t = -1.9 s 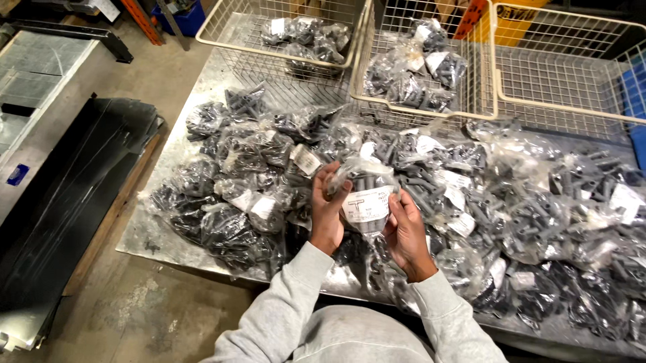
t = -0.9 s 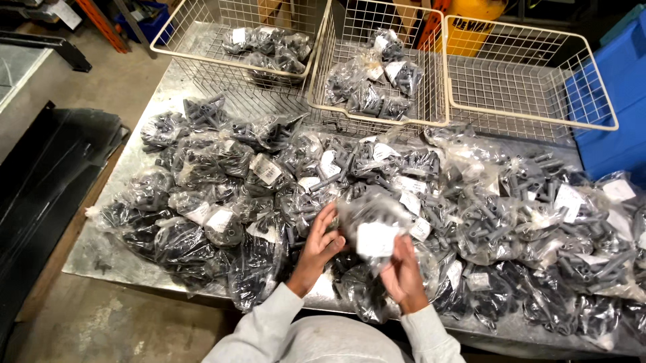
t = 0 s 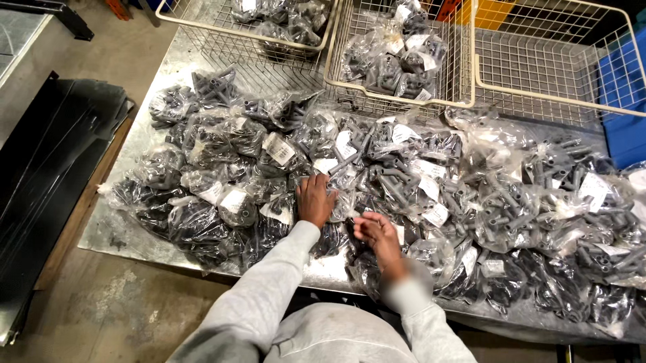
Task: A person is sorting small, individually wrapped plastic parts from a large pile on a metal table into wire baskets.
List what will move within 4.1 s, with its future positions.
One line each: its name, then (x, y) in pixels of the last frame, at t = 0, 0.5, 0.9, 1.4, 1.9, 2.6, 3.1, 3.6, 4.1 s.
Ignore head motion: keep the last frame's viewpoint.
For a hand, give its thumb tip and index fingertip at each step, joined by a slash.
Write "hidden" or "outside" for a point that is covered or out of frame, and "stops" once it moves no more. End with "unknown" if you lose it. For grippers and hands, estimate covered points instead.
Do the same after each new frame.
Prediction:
small clear bag of grey fittings: (333, 200) (334, 188) (344, 194) (345, 195) (300, 183) hidden hidden hidden hidden
labelled clear bag of grey pipe parts: (214, 139) (214, 139) (214, 139) (214, 139) (214, 139) (221, 135) (229, 125) (319, 177) (344, 186)
left hand: (337, 194)/(327, 181) (312, 169)/(319, 171) (314, 187)/(322, 179) (310, 189)/(317, 182) (286, 181)/(288, 180) (218, 147)/(209, 122) (230, 135)/(227, 130) (290, 184)/(285, 166) (313, 180)/(313, 172)
right hand: (369, 220)/(365, 213) (367, 215)/(363, 209) (371, 205)/(370, 189) (378, 200)/(375, 187) (321, 168)/(317, 169) (322, 160)/(310, 158) (313, 172)/(294, 176) (344, 155)/(333, 150) (382, 170)/(375, 161)

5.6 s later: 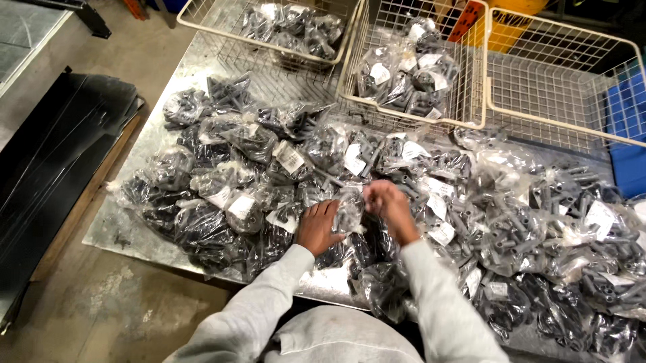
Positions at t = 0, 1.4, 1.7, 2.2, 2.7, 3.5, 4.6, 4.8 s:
clear bag of grey parts with white label: (348, 210) (354, 228) (342, 244) outside hidden hidden hidden hidden
clear bag of grey elbow fittings: (243, 212) (243, 212) (243, 212) (243, 212) (243, 217) (293, 216) (367, 233) (370, 234)
left hand: (343, 237)/(339, 203) (331, 213)/(338, 220) (320, 231)/(324, 232) (173, 24)/(166, 19) (273, 231)/(266, 203) (291, 210)/(294, 191) (352, 240)/(344, 209) (340, 226)/(342, 210)
right hand: (377, 186)/(364, 189) (366, 231)/(372, 225) (356, 248)/(354, 247) (303, 40)/(314, 27) (290, 223)/(287, 217) (328, 218)/(331, 201) (393, 235)/(390, 220) (397, 238)/(393, 224)

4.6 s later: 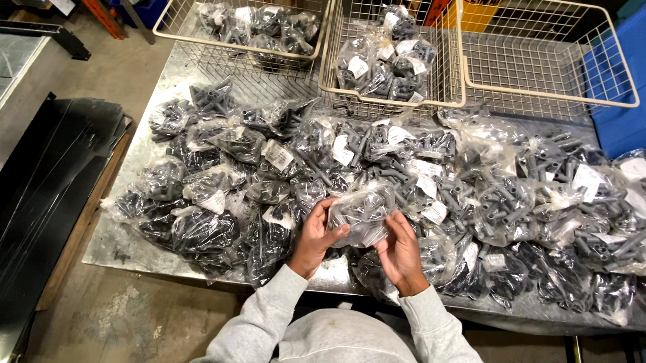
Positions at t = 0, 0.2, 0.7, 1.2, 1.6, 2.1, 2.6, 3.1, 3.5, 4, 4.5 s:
clear bag of grey elbow fittings: (360, 215) (364, 215) (360, 219) (357, 225) (348, 228) (343, 235) (339, 240) (339, 239) (341, 239) (337, 238) (285, 0)
left hand: (349, 226)/(339, 198) (336, 214)/(336, 200) (333, 217)/(338, 213) (340, 236)/(336, 219) (338, 248)/(323, 224) (331, 246)/(320, 232) (329, 250)/(320, 239) (328, 249)/(317, 238) (329, 250)/(319, 238) (327, 248)/(318, 237) (235, 31)/(214, 17)
right hand: (390, 220)/(386, 206) (394, 221)/(389, 208) (389, 224)/(384, 213) (382, 232)/(379, 225) (373, 236)/(370, 226) (368, 240)/(364, 235) (364, 245)/(359, 241) (363, 245)/(359, 243) (364, 246)/(359, 241) (363, 244)/(356, 240) (335, 29)/(326, 32)

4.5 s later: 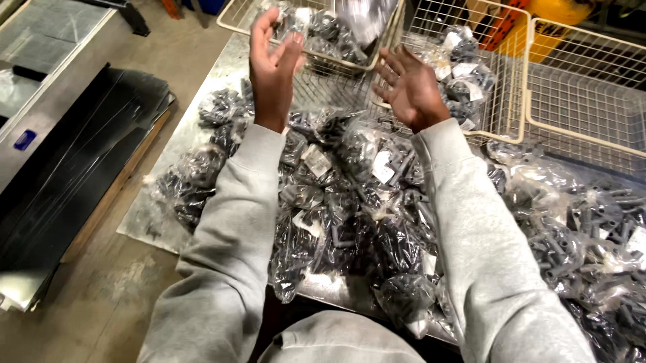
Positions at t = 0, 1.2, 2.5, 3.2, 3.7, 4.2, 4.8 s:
small labelled bag of grey parts: (305, 196) (367, 227) hidden hidden hidden hidden hidden
large clear bag of black parts: (296, 252) (296, 252) (296, 252) (318, 218) (391, 229) (438, 294) outside
left hand: (304, 39)/(284, 21) (361, 225)/(354, 201) (302, 278)/(292, 244) (319, 250)/(321, 233) (341, 237)/(372, 231) (404, 268)/(409, 268) outside/(609, 29)
right hand: (401, 48)/(390, 48) (389, 239)/(387, 213) (341, 221)/(333, 226) (357, 230)/(325, 239) (445, 227)/(400, 210) (562, 344)/(522, 295) outside

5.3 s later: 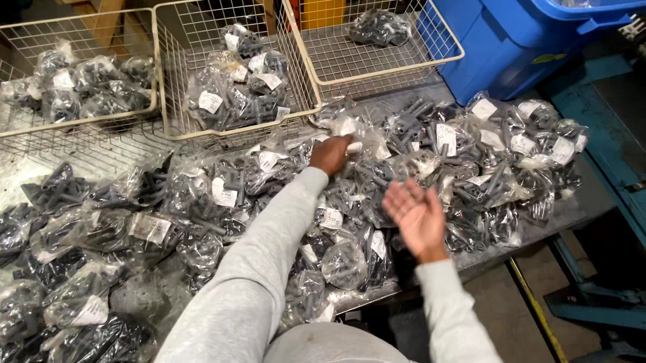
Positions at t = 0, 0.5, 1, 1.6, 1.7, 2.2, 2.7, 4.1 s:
loosely filled clear bag of grey parts: (355, 136) (358, 143) (284, 185) (243, 202) (240, 203) (238, 233) (258, 248) (238, 267)
left hand: (355, 159)/(358, 139) (349, 133)/(359, 117) (249, 188)/(259, 175) (188, 219)/(199, 206) (178, 223)/(193, 210) (209, 245)/(210, 222) (242, 253)/(239, 250) (227, 273)/(215, 261)
right hand: (434, 187)/(409, 178) (403, 188)/(374, 178) (350, 178)/(320, 181) (282, 183)/(270, 169) (279, 190)/(272, 167) (264, 205)/(262, 191) (268, 221)/(262, 222) (245, 277)/(235, 261)

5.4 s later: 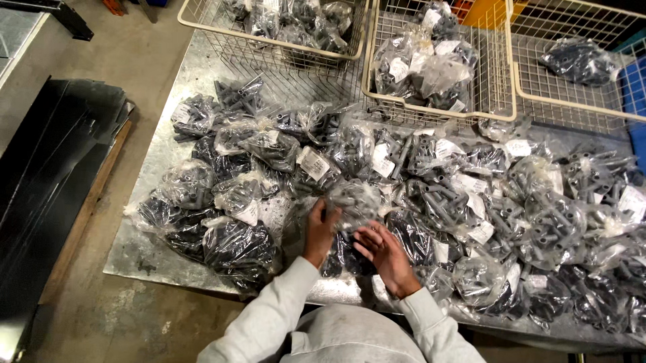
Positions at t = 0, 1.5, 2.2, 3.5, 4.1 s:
round labelled bag of grey fittings: (353, 205) (385, 245) (305, 151) hidden hidden
bulky clear bag of black fittings: (240, 249) (240, 249) hidden (303, 251) (428, 255)
left hand: (340, 212)/(340, 204) (357, 242)/(354, 222) (258, 147)/(261, 131) (273, 239)/(271, 232) (369, 223)/(385, 218)
right hand: (381, 228)/(369, 220) (410, 231)/(397, 220) (340, 140)/(325, 140) (331, 224)/(312, 239) (479, 257)/(444, 245)

